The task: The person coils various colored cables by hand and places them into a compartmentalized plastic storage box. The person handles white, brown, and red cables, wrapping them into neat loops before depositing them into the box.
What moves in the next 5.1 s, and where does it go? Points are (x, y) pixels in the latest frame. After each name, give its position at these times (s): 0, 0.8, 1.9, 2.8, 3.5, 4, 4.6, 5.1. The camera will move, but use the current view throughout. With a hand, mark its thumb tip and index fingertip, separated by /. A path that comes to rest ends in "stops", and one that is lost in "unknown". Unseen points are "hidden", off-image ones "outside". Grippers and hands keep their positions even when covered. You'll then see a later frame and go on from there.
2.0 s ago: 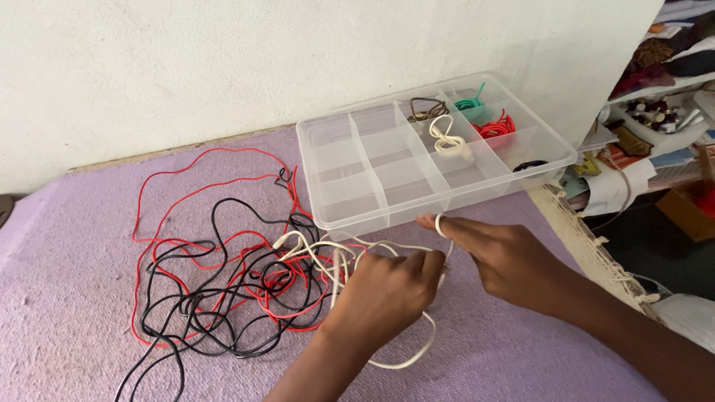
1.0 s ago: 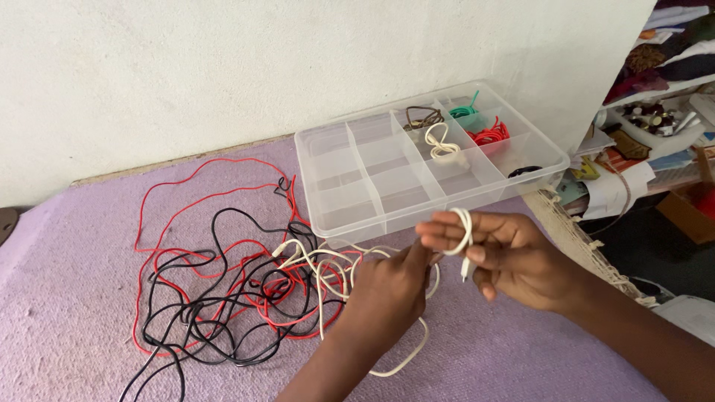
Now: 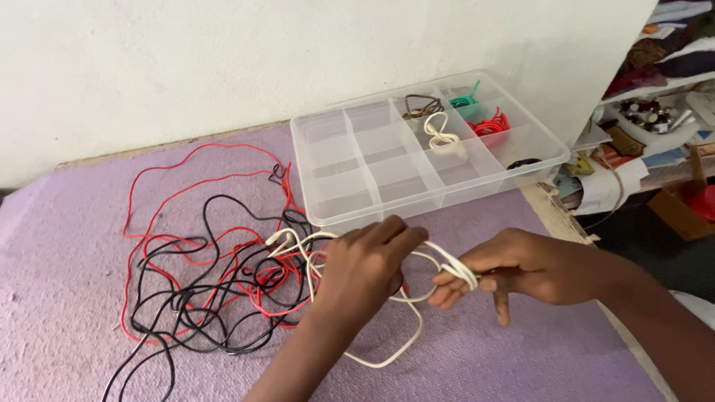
white USB cable: (454, 268) (464, 199) (446, 273) (485, 210) (474, 201) (452, 215) (434, 227) (440, 237)
left hand: (399, 261)/(420, 236) (432, 251)/(420, 249) (411, 254)/(426, 242) (432, 250)/(432, 229) (438, 258)/(434, 247) (435, 265)/(428, 264) (437, 264)/(426, 265) (428, 265)/(428, 259)
right hand: (476, 284)/(434, 277) (472, 210)/(453, 166) (464, 291)/(426, 293) (485, 230)/(457, 190) (476, 219)/(457, 173) (455, 239)/(434, 192) (465, 259)/(416, 221) (482, 270)/(430, 236)

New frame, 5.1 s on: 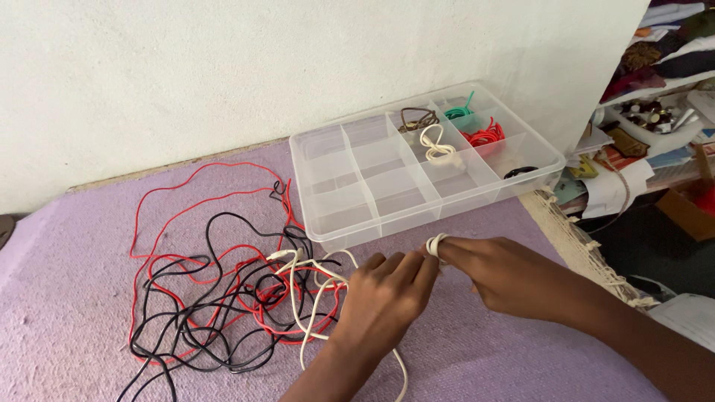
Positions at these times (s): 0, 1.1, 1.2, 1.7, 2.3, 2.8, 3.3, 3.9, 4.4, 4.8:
white USB cable: (435, 246) (453, 265) (454, 261) (479, 193) (453, 213) (439, 256) (444, 285) (452, 280) (478, 225) (483, 196)
left hand: (422, 274)/(422, 268) (408, 270)/(429, 250) (408, 271)/(430, 242) (426, 273)/(435, 252) (430, 270)/(424, 265) (418, 272)/(417, 264) (416, 266)/(409, 258) (409, 260)/(412, 250) (412, 263)/(419, 246) (433, 266)/(428, 255)
right hand: (478, 277)/(425, 245) (462, 280)/(422, 263) (465, 275)/(425, 257) (481, 215)/(456, 171) (459, 232)/(433, 187) (464, 274)/(422, 258) (460, 297)/(432, 297) (466, 298)/(423, 282) (480, 242)/(447, 207) (483, 219)/(459, 174)

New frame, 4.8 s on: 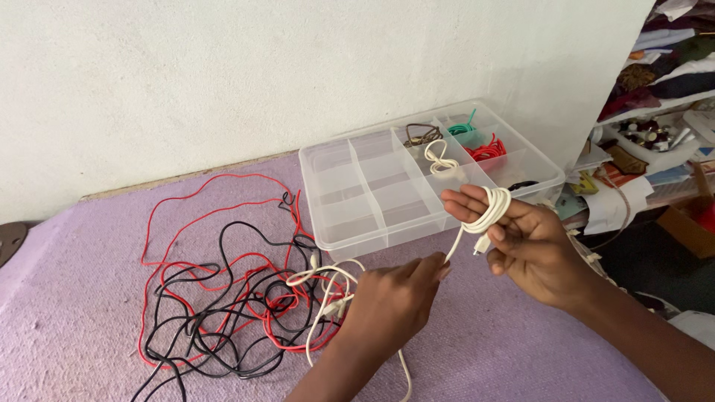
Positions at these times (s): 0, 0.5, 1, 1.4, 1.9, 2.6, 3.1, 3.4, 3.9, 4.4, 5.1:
white USB cable: (492, 210) (459, 229) (445, 264) (455, 287) (458, 297) (479, 261) (477, 228) (454, 240) (441, 258) (443, 277) (460, 300)
left hand: (443, 277)/(438, 266) (447, 285)/(434, 284) (427, 285)/(422, 277) (432, 294)/(433, 281) (428, 291)/(440, 269) (434, 284)/(432, 273) (447, 284)/(444, 275) (444, 295)/(442, 280) (459, 291)/(449, 289) (452, 307)/(430, 299) (439, 299)/(452, 279)
right hand: (491, 232)/(468, 189) (462, 249)/(437, 201) (472, 284)/(444, 276) (477, 305)/(459, 304) (476, 318)/(443, 314) (486, 273)/(446, 251) (479, 245)/(451, 207) (458, 260)/(433, 218) (463, 290)/(432, 256) (451, 302)/(446, 288) (472, 327)/(432, 301)

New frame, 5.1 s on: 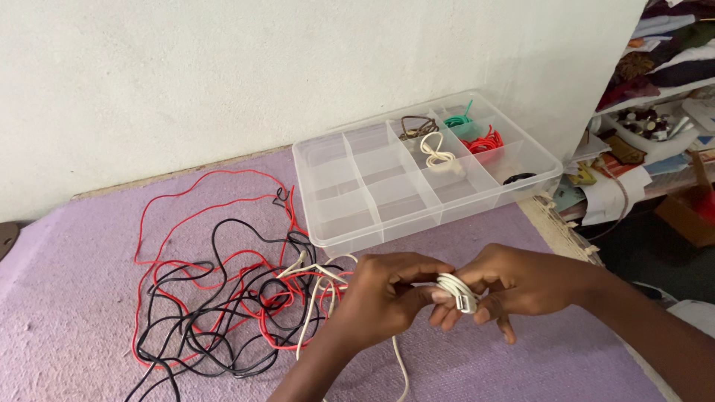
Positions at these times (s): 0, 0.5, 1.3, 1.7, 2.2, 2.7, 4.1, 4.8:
white USB cable: (457, 291) (461, 282) (445, 264) (442, 265) stops
left hand: (436, 290)/(449, 270) (446, 285)/(451, 267) (437, 274)/(435, 268) (442, 278)/(437, 265) (436, 273)/(435, 265) (431, 267)/(430, 257) (424, 261)/(417, 248) (425, 266)/(409, 258)
right hand: (470, 318)/(430, 293) (475, 308)/(438, 289) (461, 256)/(450, 238) (452, 257)/(442, 247) (458, 276)/(448, 258) (454, 272)/(443, 251) (437, 269)/(433, 246) (445, 263)/(438, 231)

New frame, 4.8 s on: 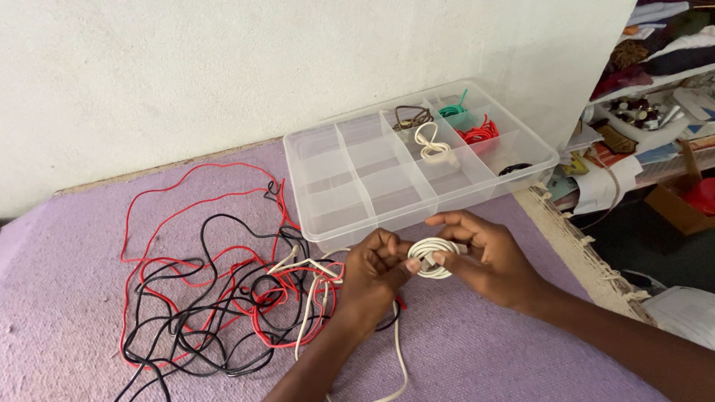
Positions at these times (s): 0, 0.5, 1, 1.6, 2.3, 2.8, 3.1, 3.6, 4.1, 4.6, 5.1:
white USB cable: (432, 256) (438, 245) (434, 247) (434, 238) (430, 246) (433, 242) (446, 216) (429, 129) (425, 151) (425, 152) (432, 160)
left hand: (417, 263)/(400, 254) (427, 265)/(413, 249) (422, 265)/(414, 251) (415, 254)/(406, 243) (416, 250)/(411, 232) (391, 232)/(406, 226) (397, 234)/(408, 226) (401, 238)/(413, 233) (407, 243)/(417, 235) (411, 244)/(421, 240) (392, 222)/(407, 216)
right hand: (438, 259)/(430, 226) (440, 252)/(435, 231) (434, 258)/(433, 233) (444, 243)/(439, 226) (442, 250)/(435, 229) (449, 239)/(442, 227) (467, 214)/(459, 204) (440, 121)/(443, 114) (442, 136)/(434, 136) (451, 142)/(428, 138) (444, 269)/(425, 273)

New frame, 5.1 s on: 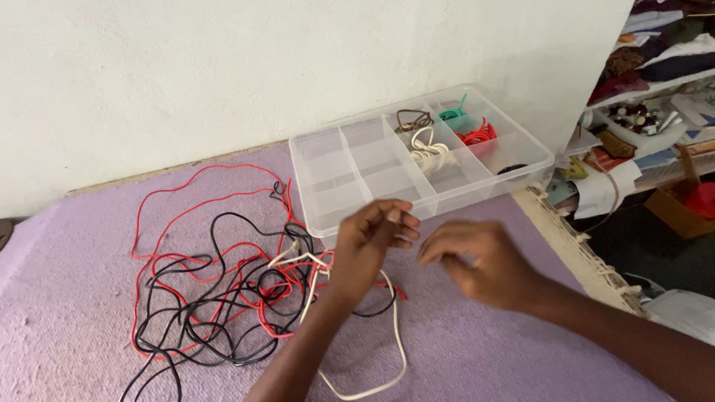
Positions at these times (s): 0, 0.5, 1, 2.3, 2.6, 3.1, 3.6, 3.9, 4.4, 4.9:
white USB cable: (395, 307) (398, 279) (496, 176) (436, 139) (466, 144) (468, 139) (447, 171) (432, 225) (414, 186) (414, 200)
left hand: (395, 215)/(410, 209) (345, 201)/(357, 193) (377, 226)/(384, 228) (357, 209)/(358, 187) (360, 209)/(360, 188) (396, 223)/(399, 185) (350, 209)/(355, 189) (405, 242)/(402, 200) (373, 215)/(400, 227) (369, 216)/(394, 250)
right hand: (445, 259)/(427, 263) (411, 267)/(392, 271) (491, 151)/(486, 151) (443, 217)/(430, 216) (398, 278)/(380, 252) (393, 284)/(394, 278) (411, 283)/(410, 278) (428, 244)/(426, 235) (456, 197)/(450, 196) (463, 194)/(441, 191)

